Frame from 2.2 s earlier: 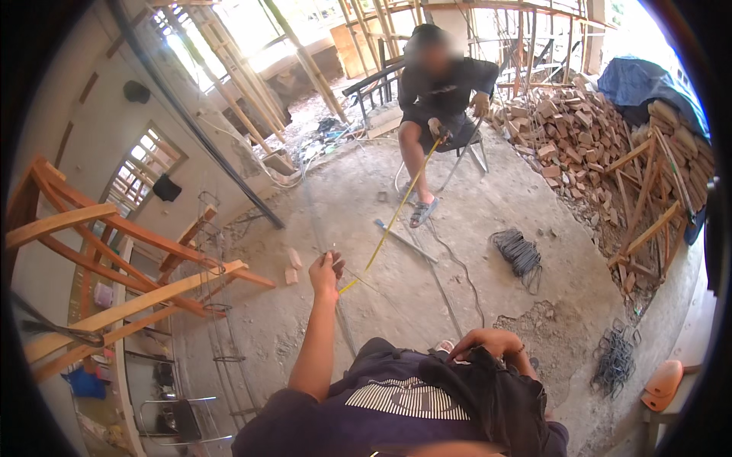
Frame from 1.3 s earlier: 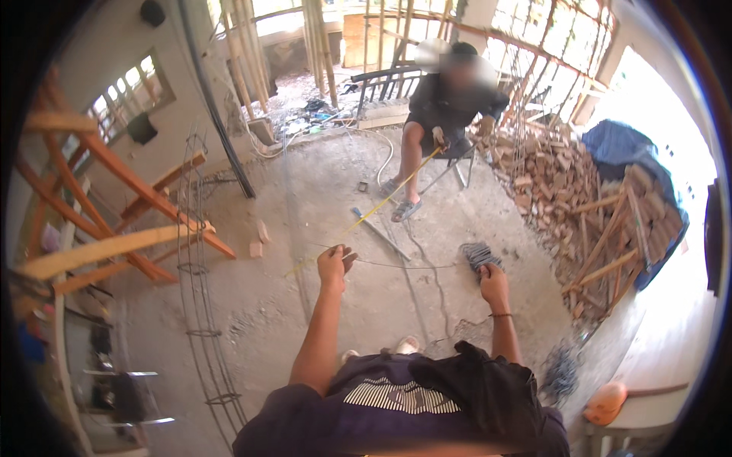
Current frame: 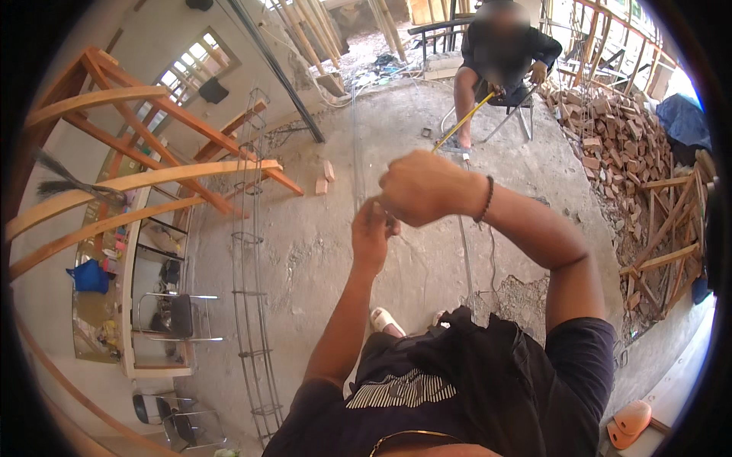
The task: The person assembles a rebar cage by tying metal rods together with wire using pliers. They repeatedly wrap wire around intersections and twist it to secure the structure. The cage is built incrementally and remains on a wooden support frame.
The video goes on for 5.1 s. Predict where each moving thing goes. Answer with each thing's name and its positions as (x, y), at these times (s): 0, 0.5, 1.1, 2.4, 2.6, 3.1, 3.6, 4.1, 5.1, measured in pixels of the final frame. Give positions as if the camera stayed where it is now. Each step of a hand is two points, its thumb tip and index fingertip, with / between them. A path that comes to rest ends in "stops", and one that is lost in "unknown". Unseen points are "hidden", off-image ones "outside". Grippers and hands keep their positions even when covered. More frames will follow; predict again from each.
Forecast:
thin metal tie wire: (409, 249) (364, 307) (287, 312) (264, 334) (263, 334) (254, 337) (260, 340) (260, 356) (249, 354)
left hand: (377, 203)/(391, 201) (305, 231)/(324, 224) (192, 284)/(199, 274) (151, 308)/(156, 305) (152, 309)/(156, 305) (148, 316)/(149, 308) (154, 311)/(158, 305) (152, 325)/(158, 321) (152, 328)/(157, 321)
right hand: (402, 219)/(404, 205) (370, 293)/(378, 264) (374, 325)/(370, 329) (378, 319)/(376, 327) (381, 321)/(380, 327) (386, 329)/(385, 337) (386, 341)/(387, 350) (377, 347)/(377, 355) (367, 342)/(368, 349)

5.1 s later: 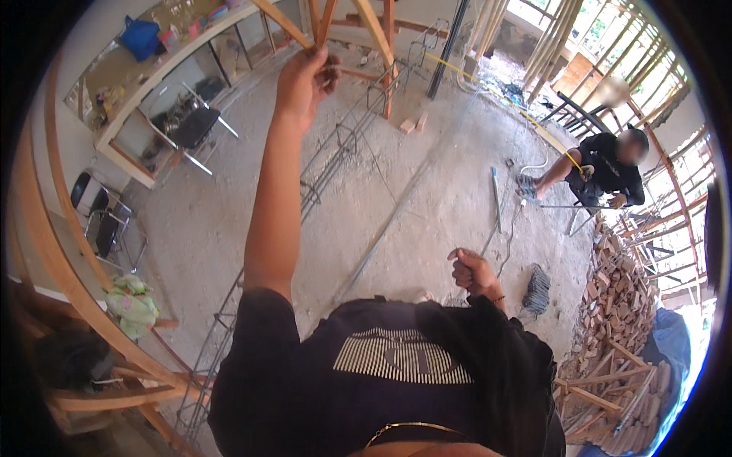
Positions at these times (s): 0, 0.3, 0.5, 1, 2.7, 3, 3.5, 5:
thin metal tie wire: (381, 174) (373, 181) (380, 160) (395, 145) (376, 191) (402, 192) (295, 305) (248, 396)
left hand: (323, 51)/(326, 55) (309, 51)/(319, 44) (297, 51)/(302, 50) (296, 49)/(296, 50) (278, 102)/(284, 98) (275, 170)/(281, 165) (161, 341)/(159, 326) (181, 438)/(179, 429)
right hand: (461, 251)/(451, 260) (464, 250)/(455, 260) (470, 242)/(462, 248) (504, 209)/(499, 204) (493, 277)/(484, 275) (529, 250)/(522, 241) (456, 252)/(446, 250) (415, 281)/(411, 279)

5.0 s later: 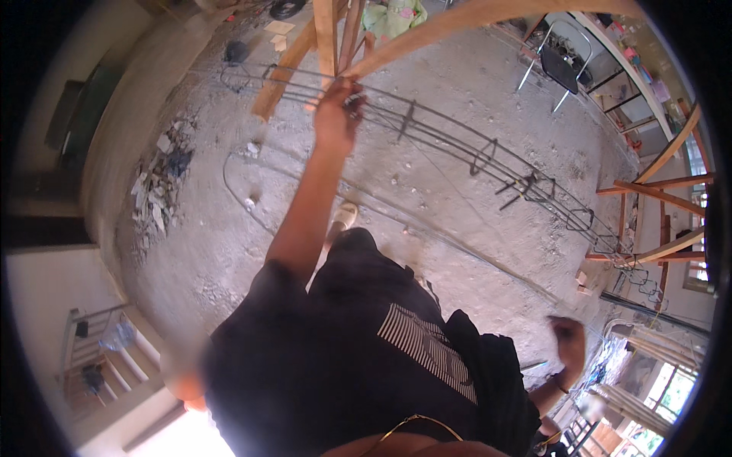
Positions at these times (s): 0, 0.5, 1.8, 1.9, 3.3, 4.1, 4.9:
thin metal tie wire: (457, 189) (320, 112) (460, 231) (467, 230) (405, 166) (450, 243) (473, 251)
left hand: (345, 82)/(353, 80) (254, 29)/(263, 26) (360, 153)/(363, 155) (360, 165)/(363, 166) (398, 52)/(397, 54) (398, 177)/(398, 181) (408, 206)/(402, 205)
right hand: (556, 330)/(556, 327) (466, 316)/(458, 313) (583, 329)/(589, 329) (595, 326)/(603, 326) (404, 249)/(409, 245) (488, 300)/(489, 296) (483, 304)/(483, 301)

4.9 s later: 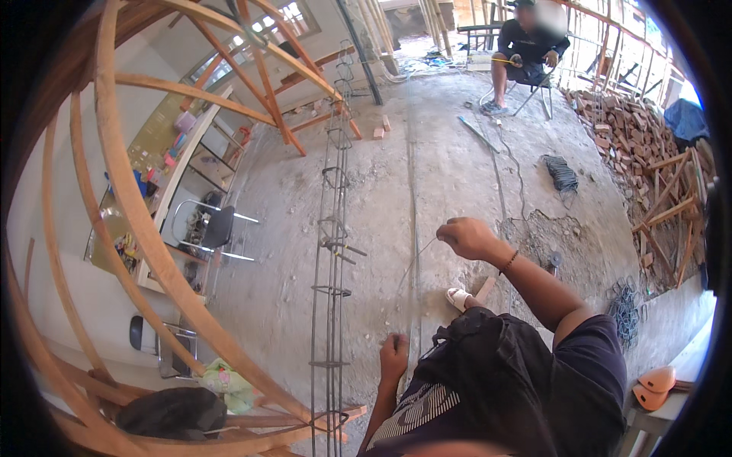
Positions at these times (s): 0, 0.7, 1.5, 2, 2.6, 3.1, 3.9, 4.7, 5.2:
thin metal tie wire: (409, 270) (402, 300) (448, 292) (442, 286) (428, 287) (379, 333) (382, 366) (373, 293) (334, 308)
left hand: (399, 336)/(401, 341) (334, 281)/(344, 287) (437, 313)/(429, 307) (431, 304)/(426, 302) (417, 302)/(414, 302) (384, 347)/(384, 346) (387, 367)/(396, 369) (385, 316)/(388, 316) (351, 348)/(349, 347)
right hand: (444, 241)/(443, 241) (447, 295)/(443, 292) (466, 279)/(462, 278) (462, 276)/(460, 274) (445, 281)/(443, 278) (389, 321)/(386, 321) (360, 348)/(358, 353) (357, 254)/(352, 265) (356, 296)/(350, 299)

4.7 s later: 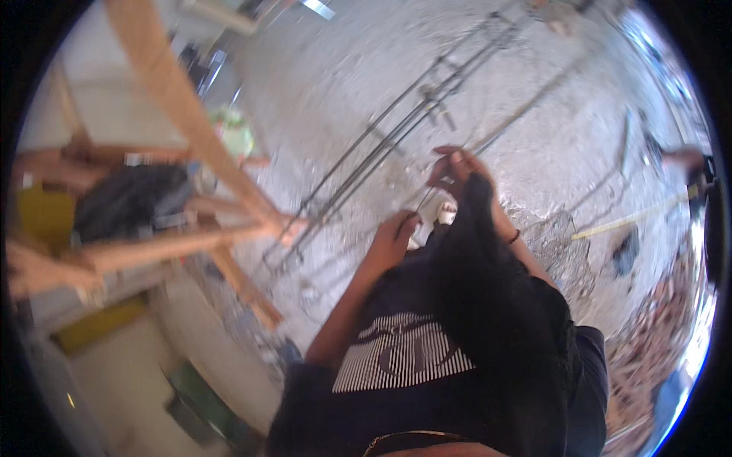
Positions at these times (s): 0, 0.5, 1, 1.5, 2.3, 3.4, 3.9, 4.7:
thin metal tie wire: (426, 198) (372, 171) (354, 214) (326, 199) (323, 198) (322, 193) (321, 192) (319, 185)
left hand: (413, 223)/(416, 221) (354, 226)/(354, 218) (331, 210)/(341, 211) (306, 211)/(307, 207) (314, 191)/(316, 184) (312, 186)/(312, 187) (313, 183)/(312, 185) (315, 179)/(316, 181)
right hand: (454, 154)/(434, 153) (407, 184)/(398, 178) (381, 227)/(375, 224) (353, 213)/(354, 207) (326, 207)/(332, 202) (327, 200)/(337, 198) (323, 194)/(333, 194) (324, 184)/(324, 183)

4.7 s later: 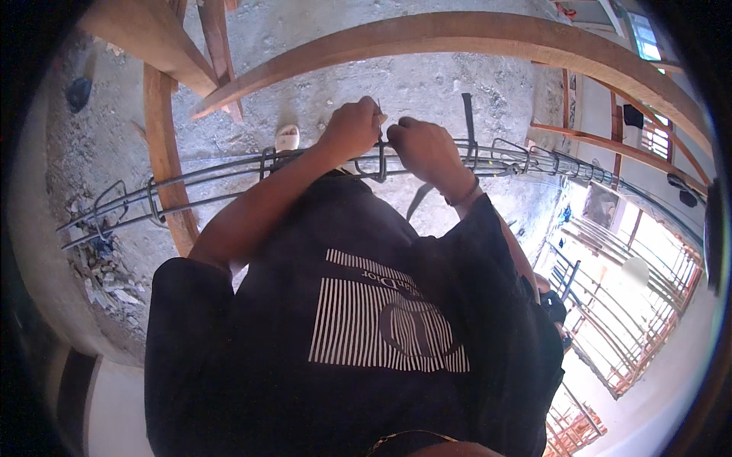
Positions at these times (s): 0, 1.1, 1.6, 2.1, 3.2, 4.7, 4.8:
thin metal tie wire: (383, 128) (380, 132) (371, 128) (369, 136) (362, 144) (372, 137) (372, 136)
left hand: (380, 116)/(372, 115) (378, 121)/(367, 120) (366, 120)/(353, 121) (362, 113)/(349, 118) (363, 169)/(366, 160) (376, 146)/(367, 135) (379, 146)/(370, 136)
right hand: (403, 141)/(398, 137) (392, 143)/(388, 140) (379, 135)/(363, 130) (382, 137)/(376, 135) (373, 134)/(365, 133) (372, 125)/(374, 123) (372, 125)/(376, 122)

